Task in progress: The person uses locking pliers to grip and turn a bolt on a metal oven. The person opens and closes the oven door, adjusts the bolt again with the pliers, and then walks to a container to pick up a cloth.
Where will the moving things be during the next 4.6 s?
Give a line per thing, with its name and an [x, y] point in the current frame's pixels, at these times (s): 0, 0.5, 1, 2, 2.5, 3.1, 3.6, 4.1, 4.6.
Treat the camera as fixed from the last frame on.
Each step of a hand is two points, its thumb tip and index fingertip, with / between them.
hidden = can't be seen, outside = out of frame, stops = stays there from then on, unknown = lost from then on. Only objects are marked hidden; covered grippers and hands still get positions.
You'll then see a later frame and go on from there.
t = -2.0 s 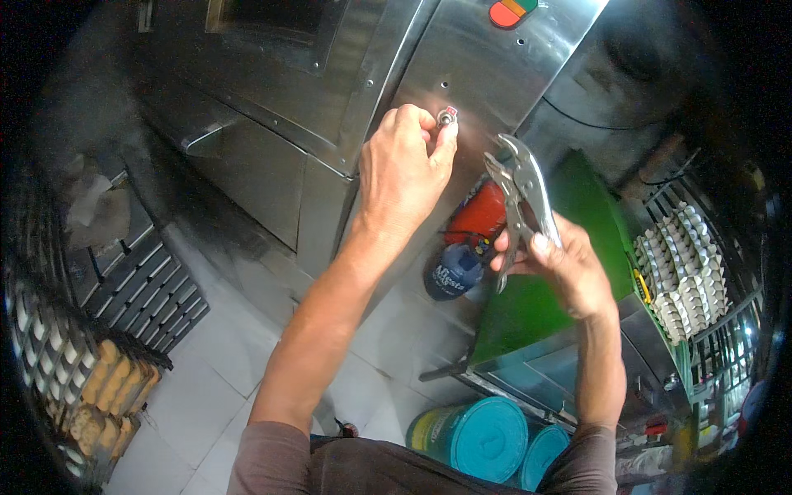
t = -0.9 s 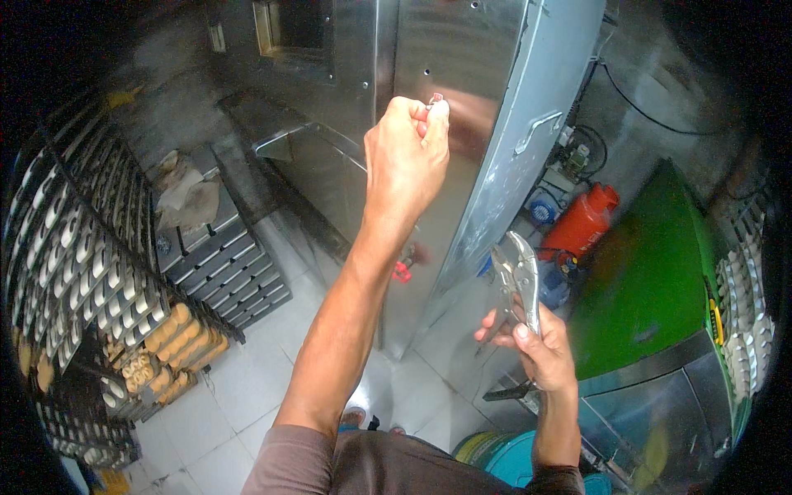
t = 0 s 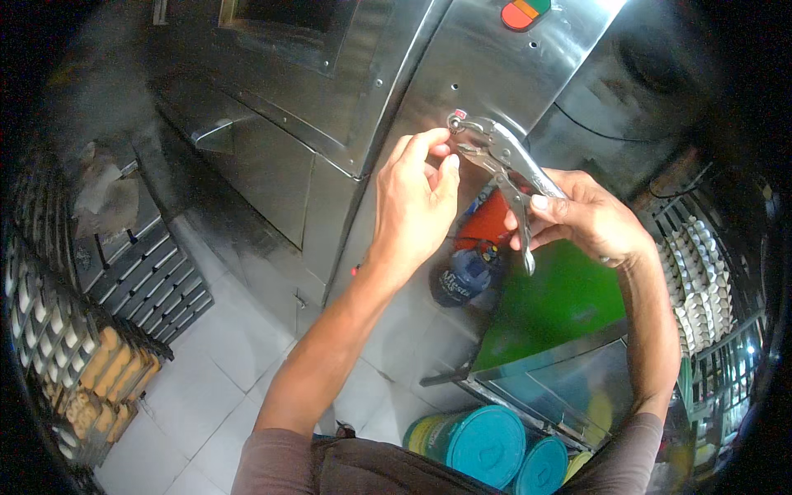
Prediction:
silver locking pliers: [510, 167] [526, 144] [531, 143] [531, 157] [519, 158] [542, 302] [528, 359] [493, 356] [509, 222]
small metal bolt with nut: [457, 123] [465, 128] [470, 133] [477, 131] [468, 125] [425, 114] [433, 117] stops
left hand: [454, 161]/[445, 136] [465, 188]/[454, 138] [463, 194]/[454, 142] [470, 210]/[463, 143] [463, 194]/[453, 135] [428, 123]/[418, 94] [430, 131]/[407, 91] [437, 139]/[418, 100] [432, 189]/[418, 118]
right hand: [533, 205]/[511, 200] [554, 167]/[541, 183] [558, 158]/[559, 185] [556, 184]/[553, 208] [540, 183]/[522, 198] [555, 343]/[525, 318] [530, 384]/[513, 368] [495, 381]/[478, 366] [524, 261]/[491, 240]

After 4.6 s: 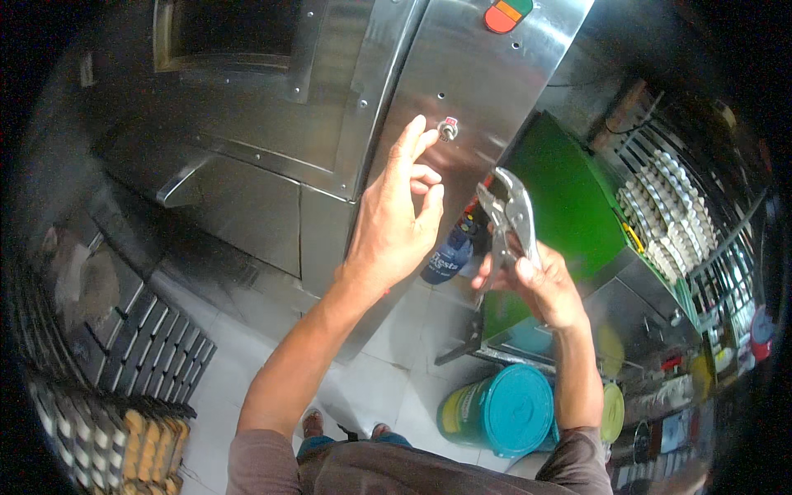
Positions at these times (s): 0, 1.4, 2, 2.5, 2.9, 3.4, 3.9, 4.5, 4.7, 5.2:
silver locking pliers: [510, 223] [508, 202] [488, 198] [486, 199] [480, 199] [495, 207] [510, 181] [511, 186] [505, 187] [497, 185]
small metal bolt with nut: [448, 130] [448, 130] [454, 147] [455, 147] [452, 147] [451, 146] [451, 146] [446, 144] stops
left hand: [433, 189]/[419, 119] [438, 236]/[455, 199] [425, 238]/[444, 187] [431, 237]/[448, 189] [428, 236]/[441, 185] [441, 220]/[424, 158] [466, 220]/[438, 158] [441, 155]/[441, 129] [433, 157]/[439, 130] [432, 158]/[441, 131]
right hand: [524, 261]/[492, 240] [532, 239]/[486, 225] [507, 239]/[465, 212] [501, 242]/[462, 214] [496, 240]/[457, 210] [508, 249]/[470, 225] [521, 219]/[497, 211] [519, 226]/[505, 227] [512, 226]/[500, 228] [506, 225]/[491, 222]

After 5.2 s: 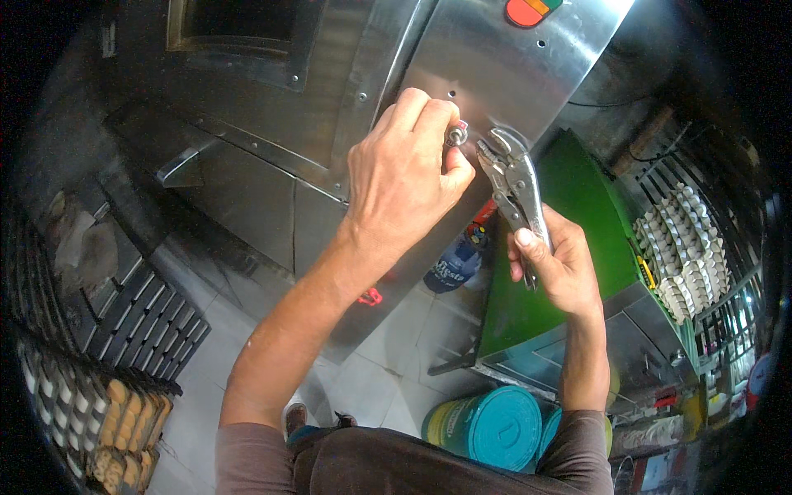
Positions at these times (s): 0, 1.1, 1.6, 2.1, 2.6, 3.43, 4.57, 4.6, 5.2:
silver locking pliers: [515, 188] [501, 205] [492, 191] [481, 190] [479, 189] [485, 190] stops
left hand: [447, 150]/[453, 122] [443, 159]/[442, 121] [439, 167]/[447, 131] [430, 172]/[446, 131] [427, 173]/[448, 130] [430, 180]/[447, 128] [437, 180]/[453, 121] [438, 180]/[453, 121] [443, 146]/[461, 118]
right hand: [517, 230]/[507, 228] [499, 246]/[484, 236] [497, 232]/[478, 221] [480, 231]/[450, 220] [478, 226]/[451, 215] [484, 227]/[460, 223] [488, 227]/[470, 245] [488, 226]/[469, 242] [483, 230]/[470, 241]

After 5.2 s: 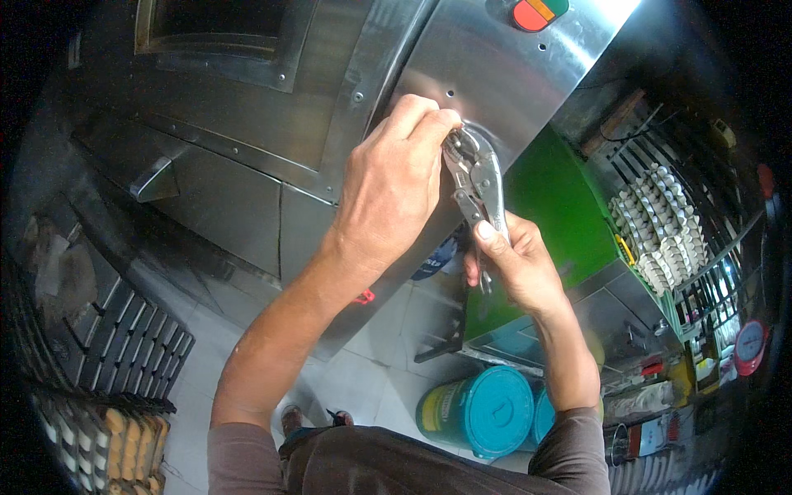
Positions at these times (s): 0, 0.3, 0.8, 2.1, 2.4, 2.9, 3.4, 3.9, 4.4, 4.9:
silver locking pliers: [480, 188] [480, 191] [484, 187] [479, 184] [490, 184] [502, 180] [530, 196] [528, 266] [512, 254] [502, 254]
left hand: [437, 145]/[456, 118] [433, 156]/[450, 121] [426, 164]/[453, 118] [417, 173]/[448, 123] [421, 173]/[453, 123] [417, 178]/[447, 125] [444, 158]/[449, 121] [442, 141]/[442, 125] [436, 142]/[436, 118] [443, 147]/[450, 130]
right hand: [478, 226]/[463, 236] [477, 228]/[461, 231] [489, 222]/[470, 233] [485, 219]/[473, 242] [487, 219]/[477, 240] [509, 211]/[506, 231] [534, 230]/[529, 254] [529, 294]/[513, 303] [513, 288]/[494, 291] [502, 286]/[482, 289]

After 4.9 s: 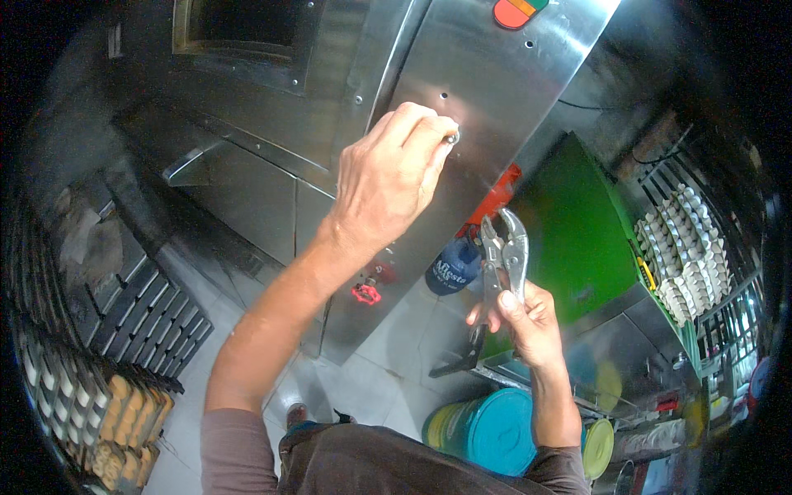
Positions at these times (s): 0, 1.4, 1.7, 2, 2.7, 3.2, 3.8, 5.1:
silver locking pliers: [505, 260] [473, 242] [456, 228] [474, 265] [482, 222] [464, 195] [461, 191] [504, 251]
left hand: [444, 148]/[449, 131] [434, 319]/[464, 296] outside [447, 392]/[457, 362] [431, 190]/[434, 142] [417, 163]/[439, 126] [424, 158]/[452, 126] [449, 147]/[454, 120]
right hand: [502, 292]/[484, 295] [472, 274]/[446, 254] [460, 292]/[424, 268] [471, 299]/[442, 270] [478, 251]/[455, 221] [462, 219]/[441, 194] [452, 215]/[426, 216] [499, 276]/[485, 297]

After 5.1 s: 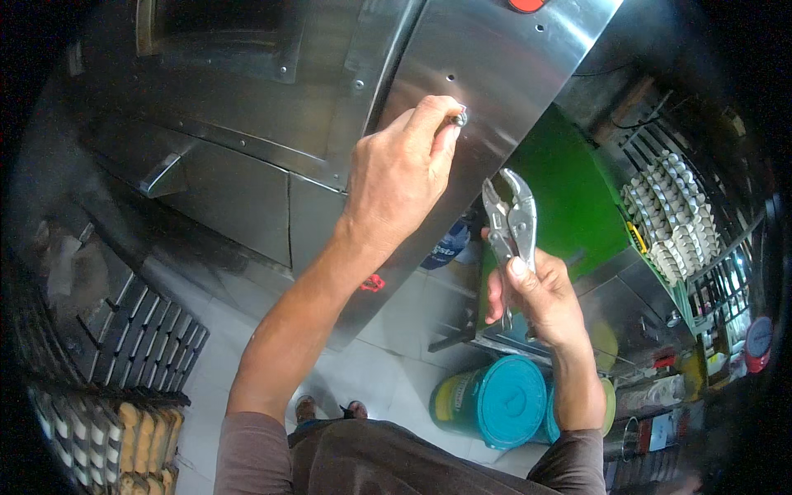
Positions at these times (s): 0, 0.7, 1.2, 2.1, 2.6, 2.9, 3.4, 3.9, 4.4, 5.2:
silver locking pliers: [514, 231] [470, 218] [461, 176] [463, 172] [470, 171] [476, 170] [488, 166] [494, 164] [496, 164] [515, 235]
left hand: [453, 130]/[458, 104] [436, 143]/[450, 105] [442, 188]/[435, 137] [438, 171]/[437, 129] [442, 171]/[438, 131] [452, 179]/[448, 136] [461, 187]/[452, 136] [466, 192]/[452, 139] [464, 192]/[453, 137] [452, 141]/[457, 109]
right hand: [512, 258]/[497, 277] [463, 245]/[436, 226] [451, 205]/[426, 198] [455, 191]/[421, 175] [456, 187]/[426, 190] [467, 185]/[442, 203] [477, 181]/[464, 209] [483, 179]/[475, 211] [487, 181]/[480, 212] [515, 252]/[487, 242]

